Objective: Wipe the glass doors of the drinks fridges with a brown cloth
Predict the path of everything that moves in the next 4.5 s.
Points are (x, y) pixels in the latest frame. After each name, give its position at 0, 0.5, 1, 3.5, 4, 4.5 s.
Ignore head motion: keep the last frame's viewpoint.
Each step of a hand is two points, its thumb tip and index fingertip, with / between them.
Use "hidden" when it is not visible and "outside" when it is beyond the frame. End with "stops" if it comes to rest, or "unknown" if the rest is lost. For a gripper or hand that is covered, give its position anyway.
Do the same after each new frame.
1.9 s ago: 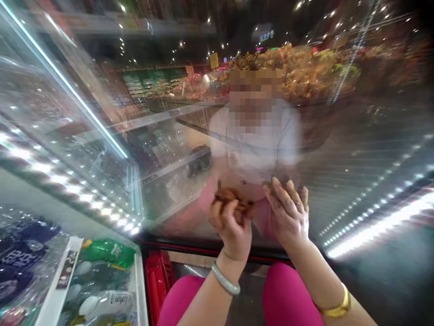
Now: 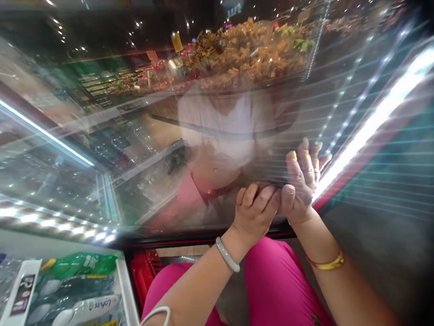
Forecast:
brown cloth: (263, 194) (241, 211) (223, 209) hidden hidden hidden
red-framed glass fridge door: (203, 122) (202, 133) (201, 132) hidden hidden (163, 115)
left hand: (274, 200)/(280, 189) (252, 214)/(256, 210) (234, 211)/(235, 206) unknown
right hand: (287, 186)/(289, 153) (256, 215)/(251, 195) (241, 216)/(240, 199) unknown

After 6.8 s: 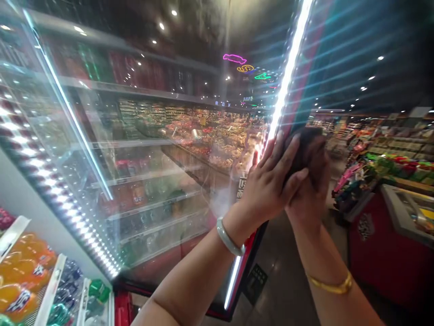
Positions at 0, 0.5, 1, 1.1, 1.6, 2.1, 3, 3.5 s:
brown cloth: (307, 152) (292, 163) (270, 227) (260, 285) outside outside hidden hidden
red-framed glass fridge door: (173, 149) (202, 156) (212, 181) (206, 195) (162, 219) hidden hidden hidden
left hand: (308, 174)/(301, 139) (322, 192)/(310, 146) (290, 278)/(271, 243) (285, 324)/(259, 288) outside unknown
right hand: (303, 170)/(321, 147) (290, 190)/(294, 168) (274, 247)/(280, 239) (263, 303)/(266, 301) outside unknown

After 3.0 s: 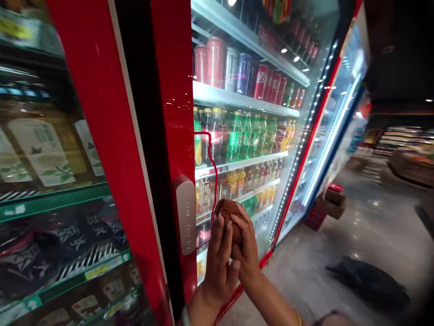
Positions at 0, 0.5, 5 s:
brown cloth: (229, 220) (221, 179) hidden
red-framed glass fridge door: (248, 145) (253, 189) (253, 189)
left hand: (233, 264)/(226, 229) (231, 202)/(222, 183) (275, 187)/(276, 178)
right hand: (231, 238)/(232, 220) (225, 194)/(221, 182) unknown

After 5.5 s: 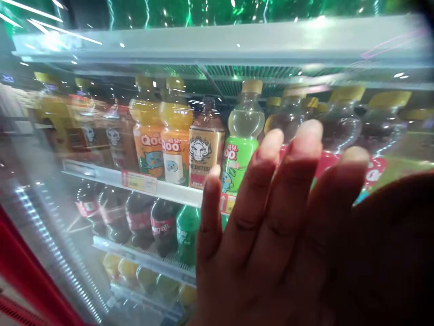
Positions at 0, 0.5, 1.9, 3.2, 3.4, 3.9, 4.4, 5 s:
brown cloth: hidden (413, 306) hidden hidden hidden hidden hidden outside
left hand: (340, 242)/(346, 161) (311, 252)/(343, 182) unknown

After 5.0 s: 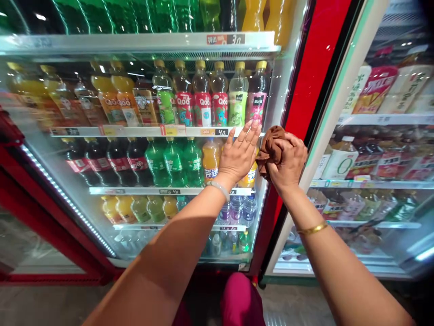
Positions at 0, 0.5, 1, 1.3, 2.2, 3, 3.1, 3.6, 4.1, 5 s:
brown cloth: (273, 150) (266, 174) (238, 159) (223, 146) (224, 123) (229, 159) (227, 170) (230, 133) (228, 144) (212, 96)
left hand: (252, 150)/(261, 128) (252, 150)/(261, 128) (234, 182)/(234, 157) (225, 156)/(225, 134) (223, 133)/(229, 115) (227, 167)/(234, 156) (224, 171)/(232, 166) (232, 143)/(235, 129) (228, 154)/(231, 142) (212, 119)/(212, 95)
right hand: (269, 162)/(273, 149) (266, 181)/(266, 168) (235, 172)/(240, 150) (233, 131)/(222, 122) (242, 125)/(245, 102) (242, 126)/(244, 103) (241, 128)/(244, 103) (240, 125)/(243, 106) stops

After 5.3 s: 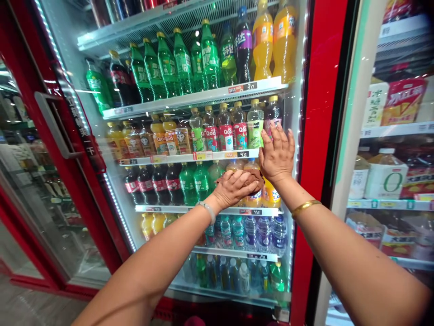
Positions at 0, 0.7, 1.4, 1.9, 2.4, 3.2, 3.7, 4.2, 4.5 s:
brown cloth: (251, 181) (212, 155) (212, 175) (211, 163) (211, 171) (209, 179) (199, 173) (205, 186) (220, 201)
left hand: (246, 185)/(254, 182) (212, 168)/(212, 156) (210, 177)/(212, 170) (208, 168)/(210, 160) (210, 178)/(210, 170) (209, 189)/(208, 178) (202, 186)/(200, 175) (209, 196)/(206, 185) (218, 207)/(218, 197)
right hand: (260, 150)/(260, 132) (218, 152)/(217, 133) (219, 153)/(216, 134) (219, 153)/(216, 136) (219, 154)/(215, 136) (222, 181)/(218, 163) stops

